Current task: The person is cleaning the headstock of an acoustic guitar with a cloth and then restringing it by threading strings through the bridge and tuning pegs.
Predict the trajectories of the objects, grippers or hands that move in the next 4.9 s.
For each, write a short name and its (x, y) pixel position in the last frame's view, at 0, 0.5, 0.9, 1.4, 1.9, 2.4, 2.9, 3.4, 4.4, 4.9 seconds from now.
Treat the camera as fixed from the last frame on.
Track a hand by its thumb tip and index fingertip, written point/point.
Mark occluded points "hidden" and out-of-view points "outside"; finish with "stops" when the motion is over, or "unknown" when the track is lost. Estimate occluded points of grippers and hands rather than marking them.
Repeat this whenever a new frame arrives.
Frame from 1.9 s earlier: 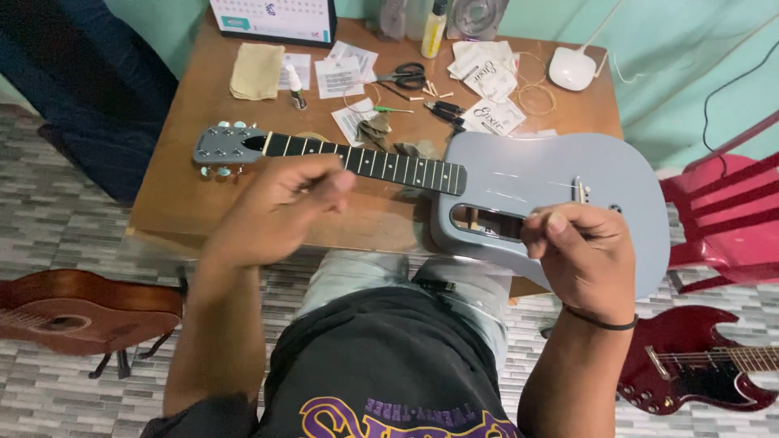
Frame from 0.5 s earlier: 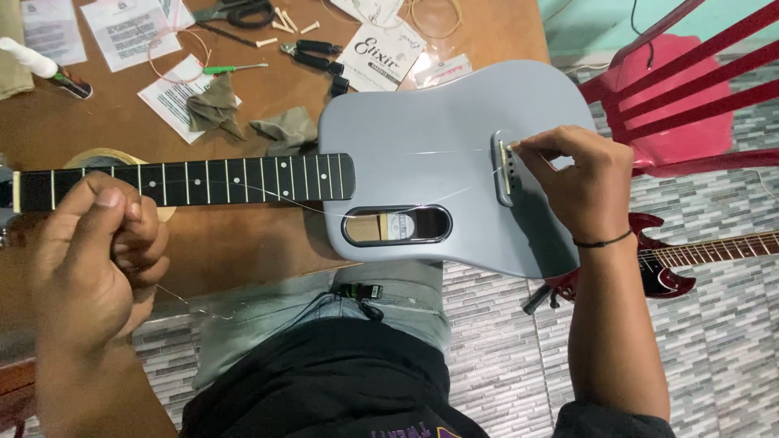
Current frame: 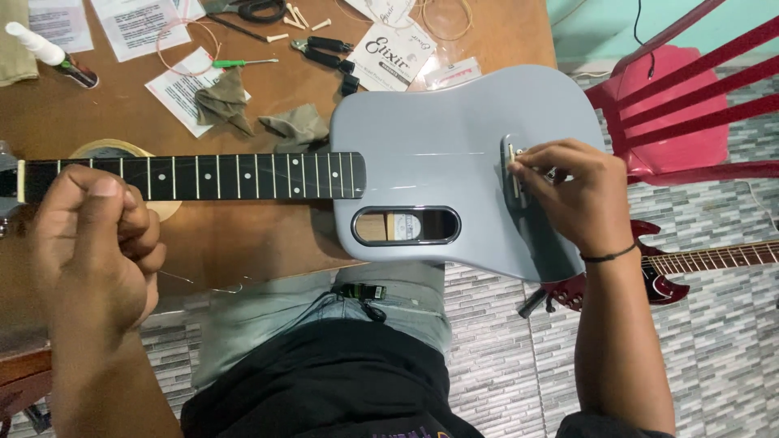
thin steel guitar string: (310, 180) (277, 176) (272, 178) (137, 181) outside (285, 186) (321, 339) (332, 433) (199, 185) (291, 245)
cream bridge pin: (320, 24) (320, 24) (320, 24) (320, 24) (320, 24) (320, 24) (320, 24) (320, 24) (313, 20) (376, 85)
left hand: (106, 180)/(115, 206) (120, 172)/(128, 197) (116, 179)/(123, 202) (86, 189)/(96, 189) outside outside outside outside (182, 192)/(202, 188) (299, 219)/(303, 207)
right hand: (511, 166)/(520, 169) (498, 170)/(512, 147) (404, 190)/(400, 151) (184, 183)/(184, 177) (55, 194)/(66, 202) (385, 168)/(388, 174) (325, 345)/(339, 359) (327, 386)/(346, 363) (344, 26)/(334, 25) (420, 93)/(401, 109)

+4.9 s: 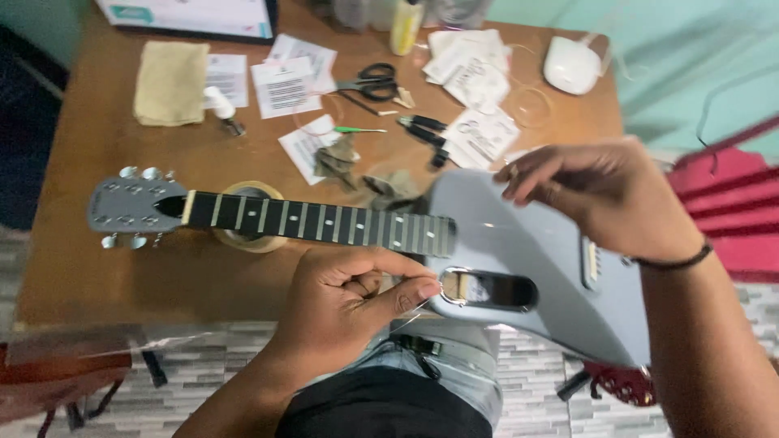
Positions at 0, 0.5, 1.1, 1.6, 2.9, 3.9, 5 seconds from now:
thin steel guitar string: (420, 309) (568, 341) (619, 303) (608, 278) (561, 266) (556, 284) (580, 261)
cream bridge pin: (504, 185) (557, 238) (621, 303) (610, 277) (576, 349) hidden (672, 308)
left hand: (433, 289)/(430, 277) (568, 348)/(548, 341) (623, 314)/(600, 315) (610, 278)/(592, 269) (565, 216)/(553, 215) (569, 270)/(553, 274) (580, 257)/(568, 255)
right hand: (534, 192)/(517, 203) (585, 379)/(563, 372) (621, 328)/(623, 314) (610, 285)/(607, 277) (554, 352)/(571, 331) outside (665, 316)/(677, 303)

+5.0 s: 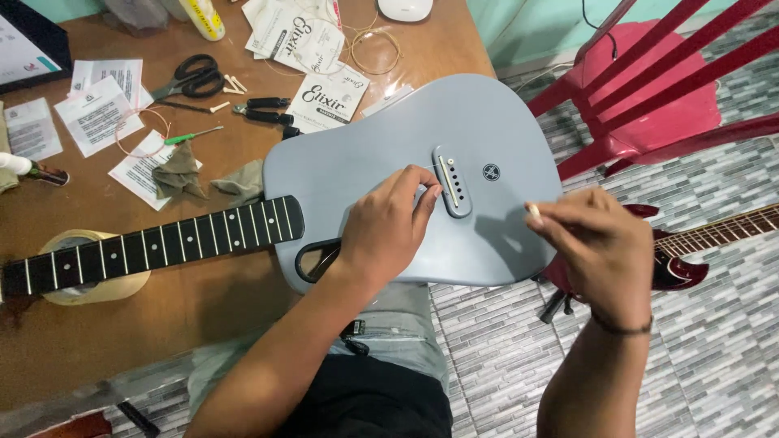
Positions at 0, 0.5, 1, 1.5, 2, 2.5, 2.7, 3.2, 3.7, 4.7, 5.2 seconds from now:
thin steel guitar string: (438, 195) (441, 169) (442, 170) (446, 219) (451, 240) (447, 245) (445, 245) (449, 239) stops
cream bridge pin: (534, 213) (479, 147) (467, 153) (467, 156) (461, 161) (455, 164) (452, 163) (445, 163) (446, 163) (458, 162) (452, 160)
left hand: (435, 191)/(427, 192) (435, 162)/(436, 165) (438, 165)/(436, 166) (439, 162)/(435, 171) (439, 162)/(437, 170) (434, 168)/(431, 173) (433, 166)/(429, 174) (431, 161)/(426, 173) (427, 165)/(425, 179) stops
right hand: (530, 223)/(536, 206) (473, 155)/(476, 137) (467, 155)/(471, 143) (463, 160)/(471, 148) (459, 164)/(465, 155) (460, 165)/(460, 158) (455, 166)/(458, 159) (455, 170)/(455, 159) (456, 163)/(461, 163) (472, 152)/(472, 153) (466, 152)/(469, 151)

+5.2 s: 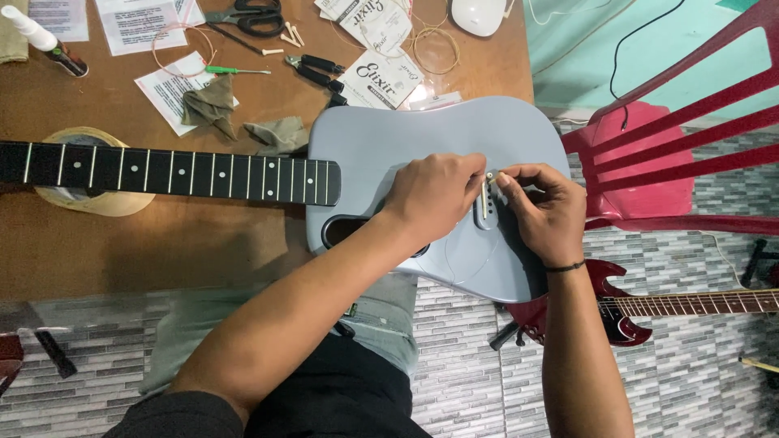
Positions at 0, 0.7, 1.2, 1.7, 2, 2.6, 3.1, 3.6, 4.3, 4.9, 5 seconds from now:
grey-blue acoustic guitar: (343, 183) (343, 183) (343, 183) (343, 183) (343, 183) (343, 183) (343, 183) (343, 183) (343, 183) (312, 175) (312, 179)
thin steel guitar string: (466, 247) (465, 248) (468, 190) (391, 216) (279, 236) outside outside outside outside outside outside
cream bridge pin: (497, 176) (488, 179) (489, 177) (492, 182) (496, 178) (273, 245) hidden hidden hidden hidden hidden
left hand: (473, 169)/(467, 189) (467, 172)/(457, 192) (460, 182)/(450, 200) (363, 221)/(353, 239) (250, 243)/(247, 265) outside outside outside outside outside outside
right hand: (504, 172)/(506, 172) (494, 179)/(499, 184) (492, 179)/(501, 183) (496, 185)/(507, 187) (496, 178)/(518, 189) outside outside outside outside outside outside

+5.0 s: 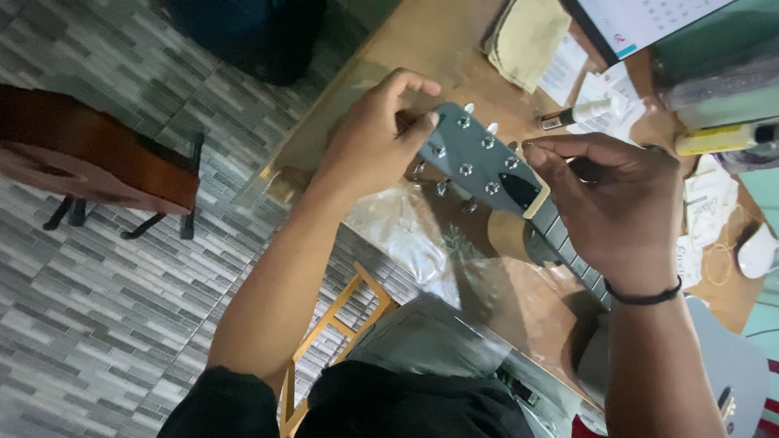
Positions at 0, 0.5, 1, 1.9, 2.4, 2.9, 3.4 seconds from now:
grey-blue acoustic guitar: (615, 310) (690, 361) (700, 408) (681, 346) stops
thin steel guitar string: (523, 145) (649, 204) (749, 295) (544, 128) (536, 125) (527, 130) (526, 129)
left hand: (433, 120)/(433, 95) (527, 160)/(507, 101) (588, 195)/(552, 106) (446, 88)/(436, 92) (491, 117)/(469, 113) (476, 122)/(472, 119) (489, 115)/(481, 130)
right hand: (535, 149)/(537, 144) (675, 199)/(682, 195) (765, 342)/(758, 309) (547, 127)/(551, 131) (540, 126)/(544, 135) (534, 135)/(535, 134) (533, 132)/(533, 135)

